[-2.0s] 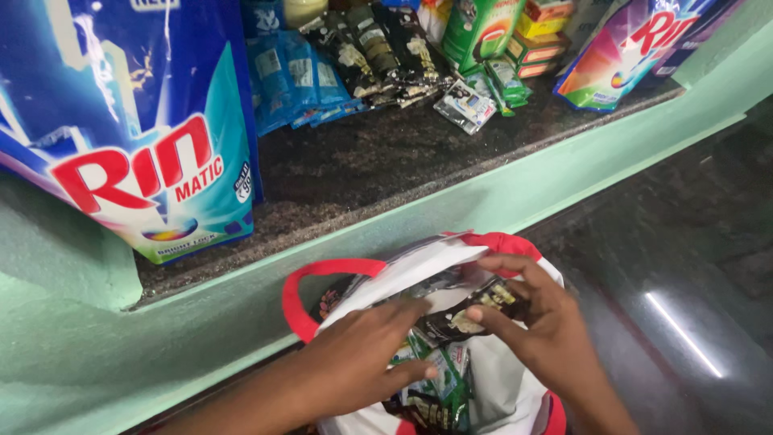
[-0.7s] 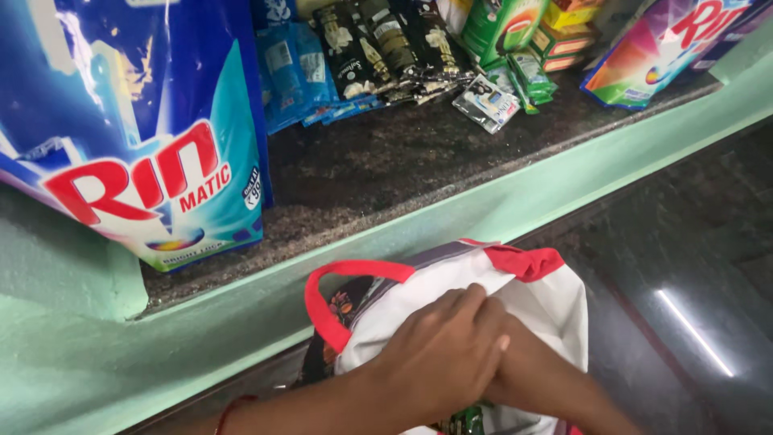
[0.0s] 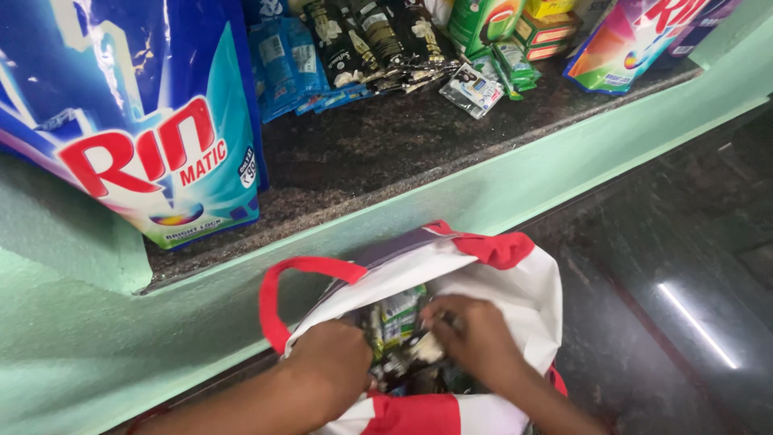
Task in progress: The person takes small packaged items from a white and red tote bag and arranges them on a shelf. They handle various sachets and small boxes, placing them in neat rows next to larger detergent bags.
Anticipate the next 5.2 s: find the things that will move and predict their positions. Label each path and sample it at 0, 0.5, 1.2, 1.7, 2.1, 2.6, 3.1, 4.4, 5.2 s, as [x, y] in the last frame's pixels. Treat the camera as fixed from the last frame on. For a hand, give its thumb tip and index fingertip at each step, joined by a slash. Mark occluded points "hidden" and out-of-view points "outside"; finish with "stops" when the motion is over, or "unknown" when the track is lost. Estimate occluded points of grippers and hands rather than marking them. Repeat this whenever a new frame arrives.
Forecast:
white and red tote bag: [423, 338] [439, 266] [439, 266] [439, 266] [439, 266] [439, 266] [451, 309] [425, 330] [479, 229]
black and gold sachet: [417, 352] [507, 279] [484, 176] [446, 38] [410, 12] [417, 27] stops
black and gold sachet: hidden [455, 305] [326, 70] [382, 17] [376, 11] [383, 28] stops
black and gold sachet: hidden hidden hidden hidden hidden hidden hidden [373, 334] [512, 103]
blue Dettol soap box: hidden hidden hidden hidden hidden hidden hidden [427, 334] [561, 163]
left hand: [372, 392]/[341, 374] [459, 334]/[448, 310] [329, 44]/[331, 57] [375, 27]/[360, 16] [377, 30]/outside [373, 17]/outside [455, 324]/[466, 287] [357, 380]/[355, 369] [499, 120]/[486, 107]
right hand: [432, 327]/[425, 316] [499, 271]/[507, 233] [501, 138]/[499, 122] outside [388, 29]/[391, 9] [419, 73]/[422, 33] [457, 341]/[440, 328] [427, 341]/[442, 305] [579, 174]/[574, 158]

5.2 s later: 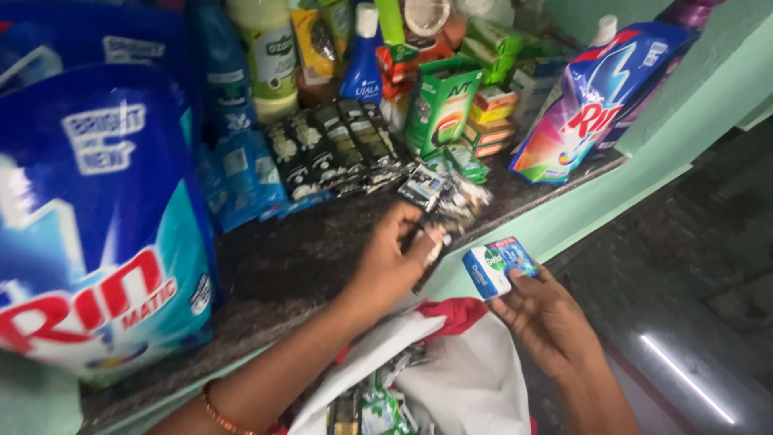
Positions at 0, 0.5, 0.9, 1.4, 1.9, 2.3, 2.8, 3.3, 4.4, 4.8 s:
black and gold sachet: [447, 220] [429, 171] [406, 184] [396, 180] [396, 180] [396, 180] [396, 180] [396, 180] [403, 183] [407, 183]
blue Dettol soap box: [500, 267] [468, 202] [469, 197] [464, 207] [445, 225] [443, 226] [444, 234] [455, 226] [473, 133] [485, 128]
small yellow box: [493, 112] [493, 112] [493, 112] [473, 150] [447, 200] [459, 209] [442, 209] [450, 197] [477, 114] [485, 107]
small orange and white box: [496, 98] [496, 98] [487, 102] [477, 150] [465, 207] [475, 194] [466, 211] [480, 204] [491, 102] [492, 90]
left hand: [437, 235]/[426, 223] [427, 183]/[422, 157] [473, 241]/[470, 198] [460, 231]/[458, 192] [457, 234]/[431, 161] [458, 236]/[438, 182] [460, 234]/[440, 173] [461, 222]/[436, 157] [452, 211]/[432, 160] [450, 209]/[430, 159]
right hand: [517, 276]/[513, 259] [474, 210]/[501, 185] [471, 117]/[488, 84] [478, 143]/[472, 103] [457, 217]/[450, 178] [449, 210]/[473, 168] [460, 229]/[446, 179] [469, 210]/[454, 176] [479, 120]/[481, 79] [476, 105]/[485, 70]

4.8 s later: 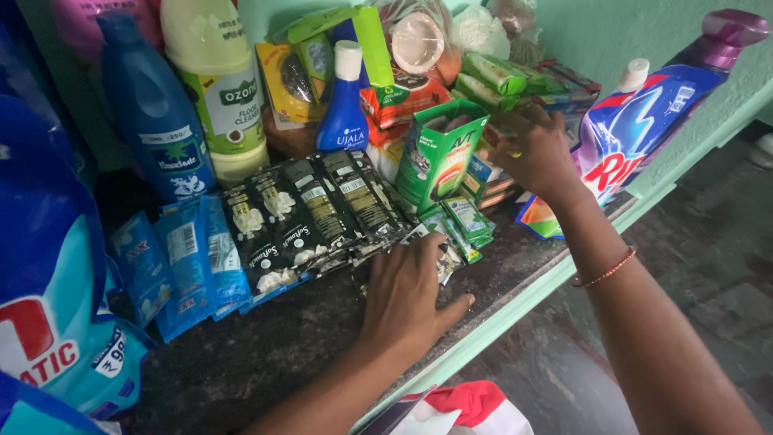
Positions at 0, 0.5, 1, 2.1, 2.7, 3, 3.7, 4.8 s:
white and red tote bag: [457, 413] [457, 413] [457, 413] outside outside outside outside outside
black and gold sachet: [408, 262] [411, 267] [379, 218] [326, 215] stops
black and gold sachet: hidden hidden hidden hidden hidden hidden outside [364, 205]
left hand: [466, 300]/[438, 237] [435, 292]/[415, 232] [407, 220]/[372, 208] outside outside outside outside [316, 309]/[308, 287]
right hand: [486, 156]/[497, 115] [500, 317]/[507, 276] [402, 315]/[416, 274] outside outside outside outside [383, 223]/[382, 200]

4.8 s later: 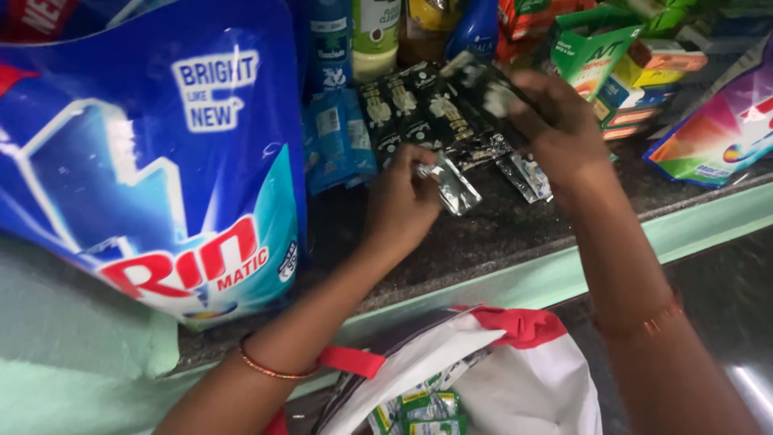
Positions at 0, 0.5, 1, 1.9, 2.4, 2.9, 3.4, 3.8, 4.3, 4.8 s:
white and red tote bag: [459, 381] [459, 381] [459, 381] [459, 381] [459, 381] [459, 381] [459, 381] outside [447, 422] [447, 422]
black and gold sachet: hidden hidden hidden outside [461, 226] [440, 79] [444, 99] stops
small silver sachet: [451, 185] [509, 185] stops
left hand: [432, 179]/[429, 157] [499, 191]/[491, 167] [524, 257]/[524, 232] outside [463, 234]/[469, 226] [451, 143]/[427, 91] [513, 287]/[508, 247] [472, 396]/[473, 379] outside/[397, 384] outside/[448, 412]
right hand: [511, 105]/[514, 84] [539, 181]/[539, 166] [486, 378]/[478, 359] [489, 413]/[490, 397] [488, 297]/[487, 275] [485, 128]/[494, 105] [508, 280]/[501, 256] [480, 399]/[475, 390] outside outside

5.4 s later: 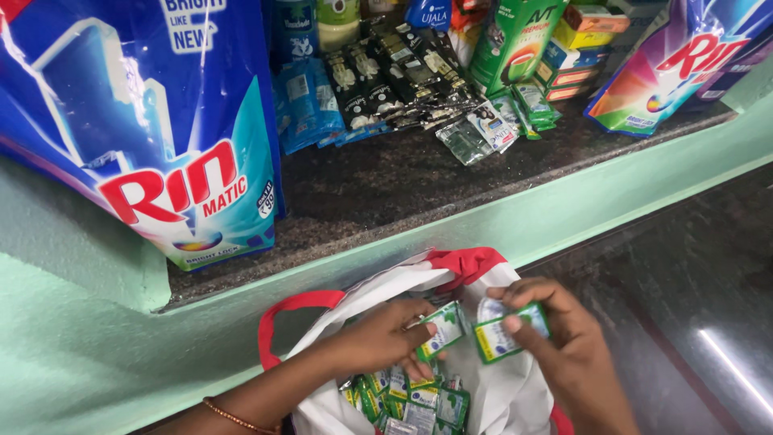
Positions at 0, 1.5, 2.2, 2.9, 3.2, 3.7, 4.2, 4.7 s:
green and white sachet: [510, 330] [461, 135] [467, 134] [467, 134] [467, 134] [467, 134] hidden hidden
green and white sachet: [438, 331] [447, 140] [450, 142] [450, 142] [450, 142] [450, 142] hidden hidden
green and white sachet: hidden hidden hidden [425, 323] [449, 308] [517, 188] [482, 118] [482, 117]
left hand: [437, 329]/[446, 330] [454, 279]/[455, 260] [399, 298]/[434, 268] [424, 342]/[410, 328] [455, 318]/[452, 302] [468, 187]/[466, 160] [464, 153]/[462, 115] [457, 146]/[454, 101]
right hand: [509, 325]/[513, 309] [464, 164]/[455, 140] [414, 372]/[408, 309] [429, 334]/[425, 309] [449, 314]/[437, 307] [518, 201]/[507, 195] [494, 136]/[500, 116] [481, 145]/[500, 113]

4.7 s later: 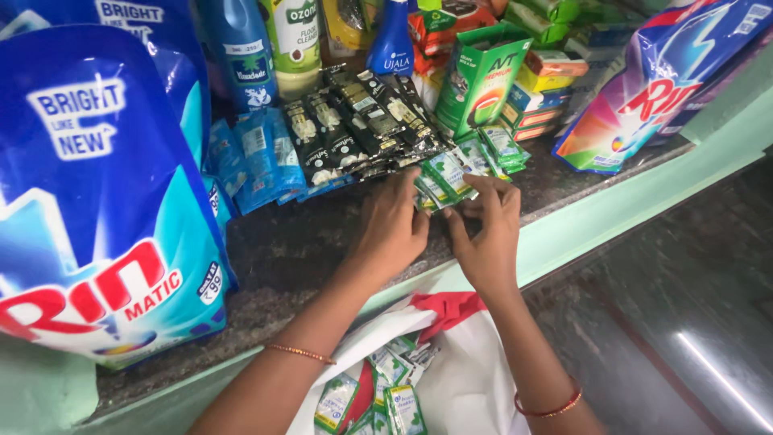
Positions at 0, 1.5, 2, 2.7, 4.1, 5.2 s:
white and red tote bag: [411, 375] [411, 375] [411, 375] [411, 375] [404, 427] [398, 416]
green and white sachet: hidden [410, 375] [476, 333] [448, 172] [447, 183] [447, 183]
left hand: [424, 210]/[417, 166] [394, 384]/[395, 356] [447, 341]/[446, 307] [454, 229]/[443, 180] [411, 352]/[425, 339] [373, 241]/[389, 201]
right hand: [448, 209]/[465, 177] [423, 386]/[425, 377] [481, 339]/[477, 326] [468, 166]/[466, 147] [416, 366]/[414, 351] [427, 252]/[410, 237]

